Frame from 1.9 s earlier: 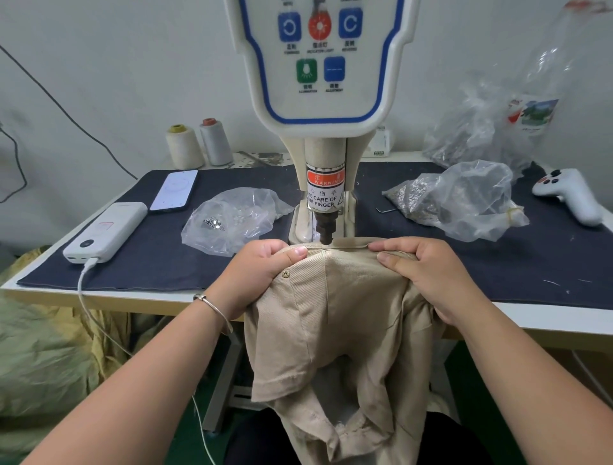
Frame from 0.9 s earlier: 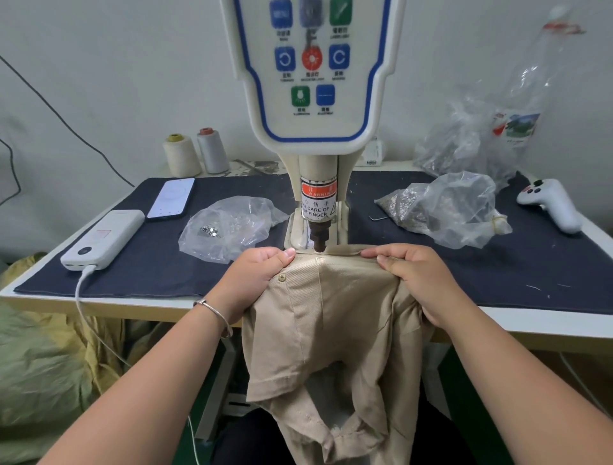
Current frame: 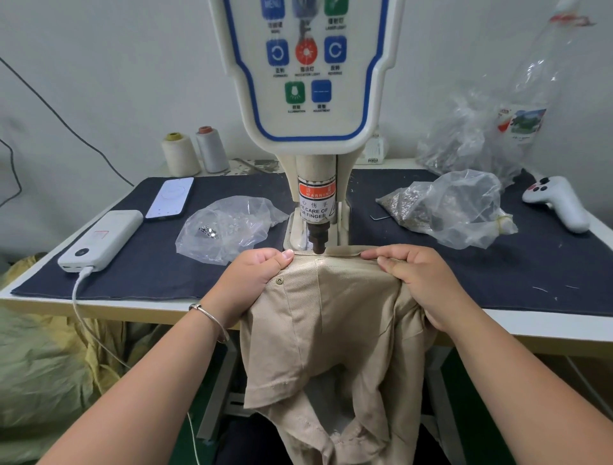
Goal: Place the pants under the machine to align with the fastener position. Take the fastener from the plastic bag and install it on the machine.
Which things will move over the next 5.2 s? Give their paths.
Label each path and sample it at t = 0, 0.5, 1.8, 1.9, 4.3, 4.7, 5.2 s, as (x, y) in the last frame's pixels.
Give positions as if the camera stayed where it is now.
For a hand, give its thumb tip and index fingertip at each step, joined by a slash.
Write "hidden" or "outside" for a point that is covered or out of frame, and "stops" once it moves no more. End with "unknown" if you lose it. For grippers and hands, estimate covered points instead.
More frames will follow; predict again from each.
beige pants: (332, 342) (333, 342) (343, 402) (341, 415) (299, 447) (332, 397) (348, 375)
left hand: (293, 250)/(279, 275) (294, 250)/(281, 275) (303, 367)/(321, 347) (299, 406)/(323, 357) outside/(310, 399) outside/(306, 403) (336, 428)/(318, 388)
right hand: (377, 257)/(361, 252) (377, 256)/(361, 252) (399, 328)/(372, 320) (409, 347)/(377, 335) (526, 217)/(502, 205) (459, 217)/(433, 223) (420, 226)/(428, 221)

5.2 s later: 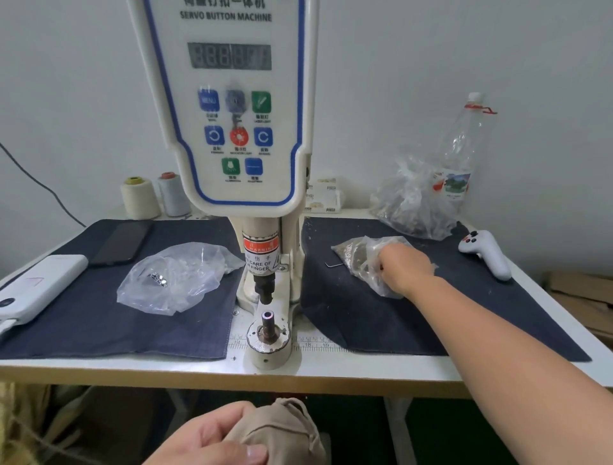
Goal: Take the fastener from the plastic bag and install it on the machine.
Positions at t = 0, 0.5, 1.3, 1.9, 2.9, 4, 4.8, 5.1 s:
beige pants: (283, 436) (274, 447) outside outside outside outside outside outside
small metal fastener cap: hidden hidden hidden (354, 328) (267, 388) (276, 360) (271, 303) (269, 303)
left hand: outside/(253, 454) outside/(250, 464) outside/(265, 455) (270, 435)/(290, 421) (267, 407)/(267, 400) (249, 419)/(254, 400) (233, 417)/(242, 401) (234, 417)/(239, 401)
right hand: (370, 273)/(378, 269) (387, 270)/(388, 278) (413, 259)/(414, 257) (359, 325)/(361, 317) (261, 395)/(269, 391) (274, 353)/(271, 372) (268, 306)/(263, 313) (269, 306)/(263, 311)

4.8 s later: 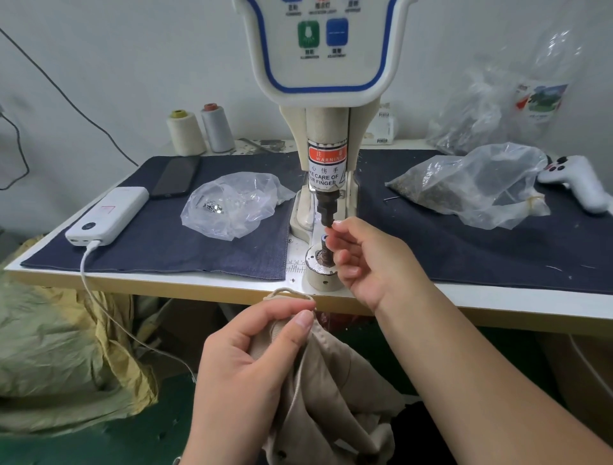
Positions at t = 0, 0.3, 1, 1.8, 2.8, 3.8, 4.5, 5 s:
beige pants: (330, 393) (331, 395) (330, 392) (257, 384) (181, 336) (193, 335) stops
left hand: (309, 320)/(317, 307) (311, 320)/(313, 308) (304, 319)/(311, 306) (244, 281)/(249, 267) (162, 245)/(174, 233) (174, 243)/(182, 232) stops
right hand: (328, 230)/(324, 236) (330, 229)/(324, 233) (341, 231)/(323, 233) (248, 271)/(263, 290) (222, 191)/(224, 200) (234, 205)/(229, 200) (239, 201)/(232, 199) (237, 202)/(229, 203)

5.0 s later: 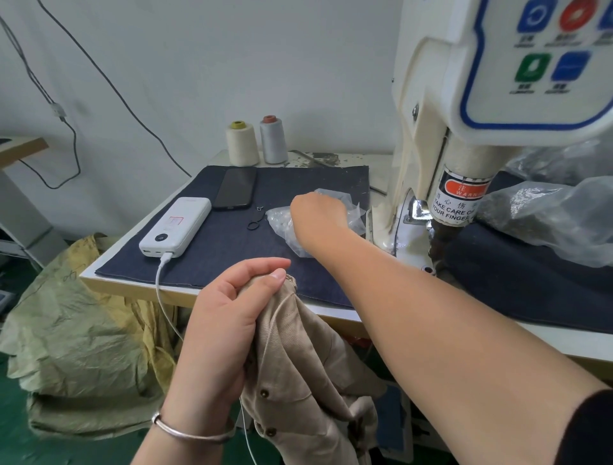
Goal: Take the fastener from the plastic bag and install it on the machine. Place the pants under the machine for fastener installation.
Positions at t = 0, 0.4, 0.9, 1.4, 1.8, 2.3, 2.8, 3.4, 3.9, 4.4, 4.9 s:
beige pants: (306, 376) (316, 395) outside outside (465, 453) (469, 456) (466, 456) (469, 456) outside outside (549, 442)
small silver fastener pin: hidden hidden (524, 390) (458, 275) (432, 262) (429, 263) (430, 263) (447, 277) stops
left hand: (282, 272)/(291, 261) (292, 289)/(299, 275) (497, 416)/(474, 383) (481, 383)/(446, 348) (455, 370)/(429, 343) (458, 373)/(433, 346) (454, 371)/(430, 342) (459, 383)/(442, 353) (560, 433)/(553, 374) outside/(514, 436) (486, 363)/(456, 349)
right hand: (309, 220)/(304, 222) (310, 223)/(307, 233) (508, 391)/(526, 407) (457, 274)/(458, 280) (432, 263)/(434, 267) (427, 264)/(429, 268) (425, 266)/(429, 269) (483, 300)/(493, 319) outside/(486, 434) outside/(536, 418) (587, 366)/(579, 341)

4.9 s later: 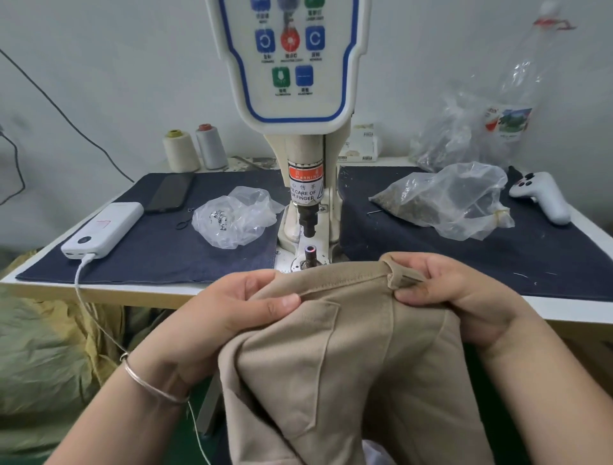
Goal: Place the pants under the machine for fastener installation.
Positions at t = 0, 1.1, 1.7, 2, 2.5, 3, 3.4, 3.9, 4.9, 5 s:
beige pants: (354, 364) (319, 328) stops
left hand: (303, 306)/(305, 305) (283, 224)/(268, 256) (286, 242)/(290, 253) (288, 240)/(287, 253) (270, 247)/(285, 254) (278, 244)/(284, 254) (280, 253)/(286, 254) (279, 256)/(280, 259) (279, 249)/(281, 259) (279, 248)/(282, 259)
right hand: (391, 305)/(382, 286) (332, 231)/(326, 239) (335, 233)/(330, 244) (335, 227)/(323, 241) (342, 224)/(343, 242) (336, 224)/(342, 243) (341, 226)/(338, 249) (340, 224)/(337, 241) (340, 224)/(346, 245) (340, 223)/(346, 245)

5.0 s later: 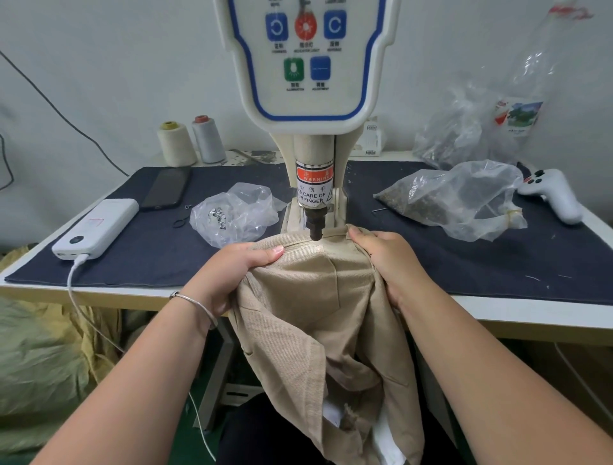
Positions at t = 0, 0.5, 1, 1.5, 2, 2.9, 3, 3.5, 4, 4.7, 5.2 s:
beige pants: (328, 337) (329, 335) (329, 337) (328, 339) (326, 337) (346, 353) (351, 356) (380, 389) (382, 430) outside (361, 432)
left hand: (282, 250)/(285, 260) (282, 251)/(286, 260) (283, 251)/(285, 260) (288, 252)/(289, 263) (289, 256)/(287, 280) (326, 317)/(329, 300) (327, 334)/(329, 311) (353, 349)/(373, 329) (348, 380)/(357, 336) (298, 409)/(340, 373) (309, 386)/(365, 326)
right hand: (347, 224)/(352, 246) (347, 226)/(350, 245) (347, 228)/(344, 242) (347, 227)/(347, 245) (352, 218)/(337, 234) (379, 238)/(353, 251) (386, 244)/(354, 257) (415, 262)/(369, 270) (428, 287)/(381, 299) (424, 426)/(398, 382) (416, 362)/(384, 341)

